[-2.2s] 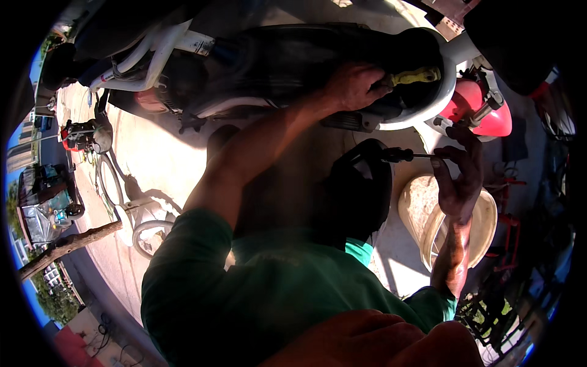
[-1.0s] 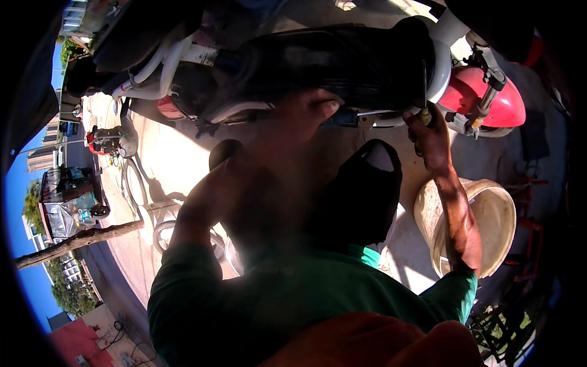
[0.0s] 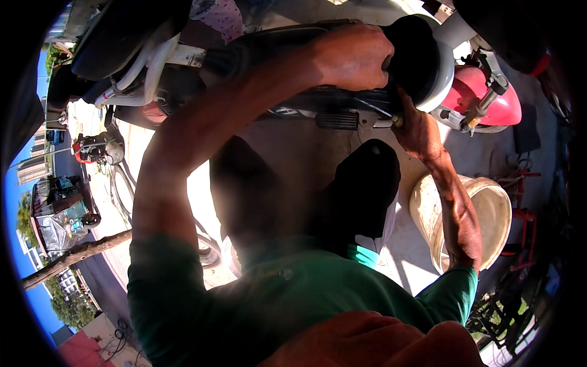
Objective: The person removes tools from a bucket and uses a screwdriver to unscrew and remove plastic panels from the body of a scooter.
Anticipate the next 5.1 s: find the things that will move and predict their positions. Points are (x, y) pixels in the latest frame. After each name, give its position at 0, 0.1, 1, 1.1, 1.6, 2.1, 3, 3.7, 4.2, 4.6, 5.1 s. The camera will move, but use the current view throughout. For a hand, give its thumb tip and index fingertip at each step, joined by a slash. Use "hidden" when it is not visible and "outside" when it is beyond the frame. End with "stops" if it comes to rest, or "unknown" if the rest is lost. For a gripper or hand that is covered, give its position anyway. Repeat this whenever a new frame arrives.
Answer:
yellow-handled screwdriver: (393, 118) (394, 119) (394, 118) (395, 118) (399, 117) (399, 115) (403, 93) (419, 25) (422, 18) (418, 21) (404, 29)
dark blue-handled screwdriver: (386, 64) (384, 65) (364, 75) (362, 76) (354, 100) (362, 110) (358, 120) (337, 45) (348, 33) (354, 26) (364, 43)
left hand: (380, 79)/(373, 65) (385, 78)/(376, 66) (369, 83)/(362, 70) (359, 87)/(354, 72) (345, 111)/(347, 94) (358, 124)/(354, 107) (349, 130)/(353, 113) (331, 52)/(333, 43) (362, 24)/(358, 24) (371, 12)/(362, 19) (364, 47)/(362, 43)
right hand: (399, 125)/(402, 83) (398, 124)/(402, 82) (398, 123)/(400, 82) (398, 123)/(400, 82) (398, 123)/(400, 85) (398, 122)/(403, 85) (399, 103)/(411, 92) (404, 32)/(401, 33) (418, 6)/(403, 6) (409, 6)/(396, 6) (388, 20)/(387, 25)

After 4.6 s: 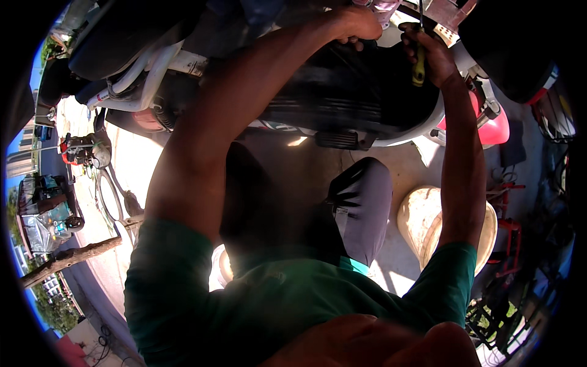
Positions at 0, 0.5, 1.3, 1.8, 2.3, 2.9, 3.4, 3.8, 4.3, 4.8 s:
yellow-handled screwdriver: (420, 46) (404, 50) (395, 71) (399, 69) (413, 56) (406, 188) (393, 184) (415, 198) (431, 133) (424, 142)
dark blue-handled screwdriver: (356, 45) (366, 63) (367, 69) (368, 69) (369, 65) (372, 83) (368, 73) (373, 73) stops
left hand: (374, 33)/(364, 38) (366, 68)/(364, 63) (369, 72)/(367, 75) (372, 75)/(367, 74) (366, 79)/(369, 66) (358, 92)/(368, 80) (358, 83)/(362, 70) (364, 83)/(367, 70) (369, 88)/(370, 77) (370, 86)/(372, 76)
right hand: (414, 31)/(400, 29) (389, 41)/(387, 45) (380, 66)/(386, 67) (379, 66)/(384, 62) (396, 39)/(408, 46) (401, 181)/(400, 182) (387, 181)/(392, 177) (414, 207)/(415, 184) (426, 131)/(415, 116) (418, 144)/(412, 130)

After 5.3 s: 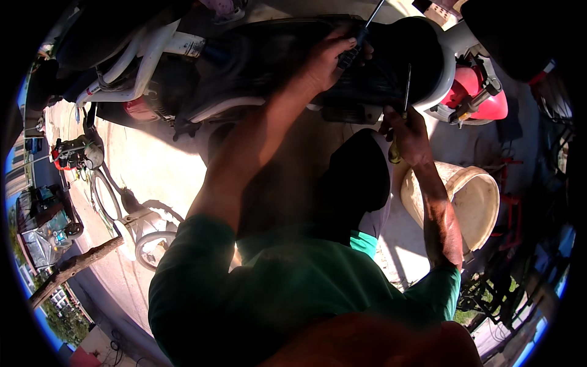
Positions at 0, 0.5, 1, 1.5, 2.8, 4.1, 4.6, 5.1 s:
yellow-handled screwdriver: (403, 119) (377, 129) (379, 153) (383, 141) (383, 140) (380, 134) (385, 137) (381, 132)
dark blue-handled screwdriver: (363, 31) (392, 106) (426, 116) (432, 102) (431, 104) (435, 72) (437, 65) (428, 57)
left hand: (357, 43)/(366, 38) (364, 120)/(379, 105) (364, 154)/(373, 136) (367, 144)/(369, 132) (365, 145)/(371, 128) (368, 138)/(368, 126) stops
right hand: (385, 112)/(383, 99) (365, 115)/(377, 99) (435, 122)/(439, 104) (440, 107)/(439, 96) (438, 106)/(437, 105) (432, 69)/(433, 63) (436, 68)/(435, 62) (433, 59)/(432, 58)

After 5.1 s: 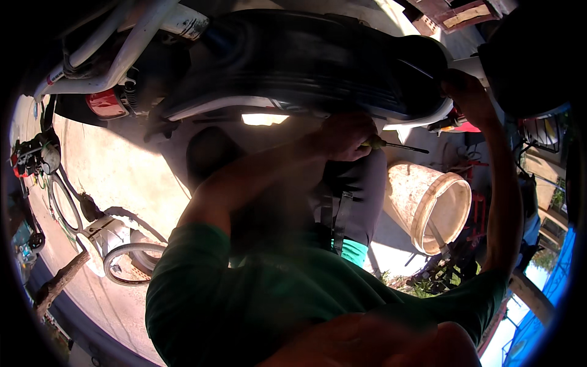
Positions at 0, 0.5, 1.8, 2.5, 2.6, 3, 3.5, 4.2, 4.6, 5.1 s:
dark blue-handled screwdriver: (437, 80) (436, 117) (414, 137) (438, 86) (436, 84) hidden hidden (456, 86) (460, 93) (489, 118)
black plastic scooter floor panel: (339, 62) (339, 62) (339, 62) (339, 62) (339, 62) (339, 62) (339, 62) (350, 55) (369, 30) (387, 34)
right hand: (443, 84)/(439, 80) (441, 118)/(439, 114) (418, 143)/(413, 135) (439, 86)/(439, 79) (438, 85)/(438, 78) (440, 92)/(435, 83) (435, 93)/(429, 83) (453, 97)/(454, 94) (451, 72)/(442, 68) (494, 86)/(474, 75)

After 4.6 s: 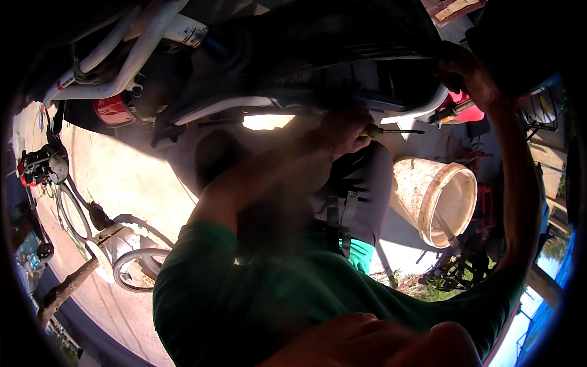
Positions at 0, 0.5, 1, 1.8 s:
dark blue-handled screwdriver: (451, 79) (483, 99) (475, 144) (461, 185)
black plastic scooter floor panel: (358, 28) (374, 28) (461, 177) (423, 149)
right hand: (440, 59)/(432, 56) (483, 67)/(463, 59) (507, 238)/(507, 228) (456, 166)/(456, 167)

